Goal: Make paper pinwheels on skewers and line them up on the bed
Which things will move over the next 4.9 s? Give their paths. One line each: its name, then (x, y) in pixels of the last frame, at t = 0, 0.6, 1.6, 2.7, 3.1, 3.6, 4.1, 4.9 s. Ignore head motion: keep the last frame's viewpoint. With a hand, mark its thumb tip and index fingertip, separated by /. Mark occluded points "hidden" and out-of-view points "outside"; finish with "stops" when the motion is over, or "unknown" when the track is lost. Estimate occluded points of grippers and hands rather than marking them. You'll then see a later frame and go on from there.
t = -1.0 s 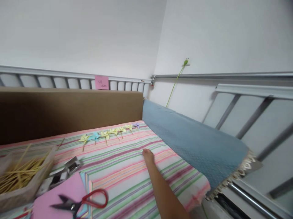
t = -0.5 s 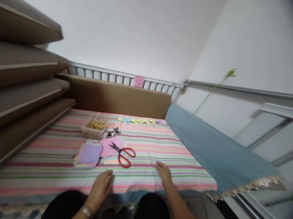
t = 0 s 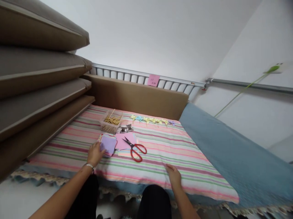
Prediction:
purple paper square: (108, 145) (109, 145) (121, 163) (122, 125) (119, 122) (120, 122) (123, 124) (125, 124)
left hand: (104, 149)/(103, 143) (105, 150)/(102, 142) (117, 165)/(114, 166) (121, 126)/(121, 125) (118, 123)/(119, 123) (120, 123)/(120, 124) (123, 125)/(123, 127) (124, 125)/(125, 126)
right hand: (167, 162)/(166, 165) (166, 164)/(166, 166) (136, 158)/(132, 160) (136, 152)/(135, 143) (140, 148)/(140, 138) (132, 146)/(130, 145) (132, 143)/(128, 147) (130, 144)/(128, 148)

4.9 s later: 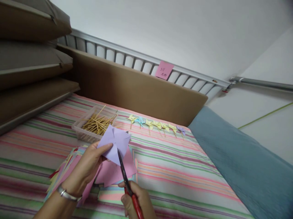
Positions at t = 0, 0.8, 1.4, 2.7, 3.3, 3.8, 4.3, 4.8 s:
purple paper square: (115, 144) (116, 145) (111, 148) (106, 144) (109, 146) (109, 146) (109, 147) (102, 145)
red-handled scissors: (129, 187) (129, 189) (150, 181) (125, 187) (124, 187) (124, 187) (124, 187) (140, 188)
left hand: (115, 144)/(115, 145) (115, 145)/(117, 145) (110, 147)/(112, 145) (107, 145)/(107, 142) (108, 146)/(110, 145) (109, 147)/(110, 146) (109, 148)/(110, 146) (103, 144)/(104, 143)
right hand: (122, 194)/(118, 187) (119, 195)/(119, 191) (140, 187)/(138, 173) (116, 197)/(114, 188) (115, 197)/(115, 189) (115, 195)/(114, 190) (113, 193)/(114, 191) (137, 201)/(130, 188)

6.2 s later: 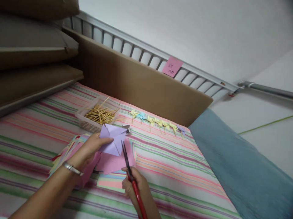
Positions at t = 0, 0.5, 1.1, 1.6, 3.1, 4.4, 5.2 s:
red-handled scissors: (131, 176) (127, 180) (125, 179) (125, 181) (136, 173) (128, 180) (129, 179)
right hand: (121, 179)/(122, 171) (118, 186)/(117, 177) (116, 184)/(115, 178) (118, 187)/(115, 180) (126, 171)/(126, 164) (120, 186)/(117, 178) (122, 189)/(121, 183)

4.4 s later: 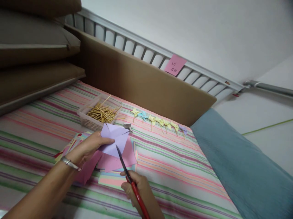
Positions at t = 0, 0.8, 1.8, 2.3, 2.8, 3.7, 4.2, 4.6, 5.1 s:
purple paper square: (115, 139) (114, 138) (116, 135) (118, 135) (117, 133) (122, 142) (122, 142) (124, 143) (126, 147)
red-handled scissors: (130, 179) (130, 178) (140, 167) (151, 167) stops
left hand: (118, 141)/(118, 136) (116, 138)/(116, 135) (119, 136)/(119, 132) (118, 137)/(120, 133) (115, 130)/(121, 125) (119, 143)/(125, 137) (122, 146)/(125, 144) (125, 147)/(125, 143) (128, 149)/(128, 147)
right hand: (122, 184)/(119, 176) (123, 187)/(122, 181) (142, 173)/(140, 163) unknown

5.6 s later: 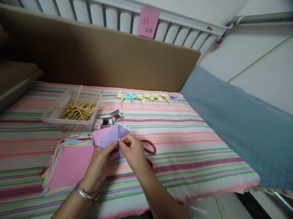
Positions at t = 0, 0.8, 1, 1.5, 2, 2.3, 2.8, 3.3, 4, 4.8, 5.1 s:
purple paper square: (115, 137) (121, 146) (121, 142) (106, 136) (107, 136) (114, 137) (116, 139) (116, 140) (123, 154) (121, 143) (117, 142)
left hand: (119, 140)/(119, 137) (125, 146)/(125, 142) (124, 143)/(125, 140) (107, 136)/(105, 135) (108, 137)/(108, 136) (114, 141)/(115, 140) (117, 143)/(117, 143) (117, 145)/(118, 145) (122, 157)/(123, 158) (123, 143)/(124, 142) (117, 141)/(115, 142)
right hand: (120, 141)/(119, 144) (125, 146)/(125, 131) (124, 142)/(127, 128) (123, 143)/(121, 130) (117, 146)/(113, 148) (118, 144)/(117, 145) (119, 145)/(119, 147) (120, 146)/(120, 147) (124, 155)/(120, 136) (122, 141)/(129, 128) (124, 139)/(128, 128)

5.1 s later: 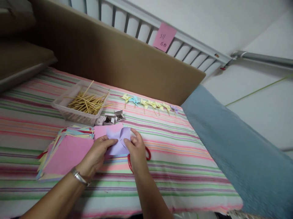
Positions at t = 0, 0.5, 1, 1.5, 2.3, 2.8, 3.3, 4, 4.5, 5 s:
purple paper square: (119, 141) (109, 135) (113, 137) (117, 141) (117, 143) (120, 148) (122, 157) (123, 144) (116, 138) (110, 135)
left hand: (120, 139)/(117, 141) (110, 135)/(108, 133) (114, 139)/(113, 139) (118, 143)/(117, 144) (120, 146)/(119, 146) (119, 148)/(118, 149) (122, 157)/(122, 158) (126, 143)/(127, 141) (118, 137)/(117, 137) (112, 133)/(111, 133)
right hand: (126, 139)/(131, 129) (121, 149)/(113, 144) (119, 146)/(117, 147) (120, 145)/(119, 147) (122, 147)/(121, 149) (124, 147)/(127, 133) (125, 157)/(120, 137) (126, 142)/(132, 129) (123, 142)/(127, 130) (120, 148)/(114, 142)

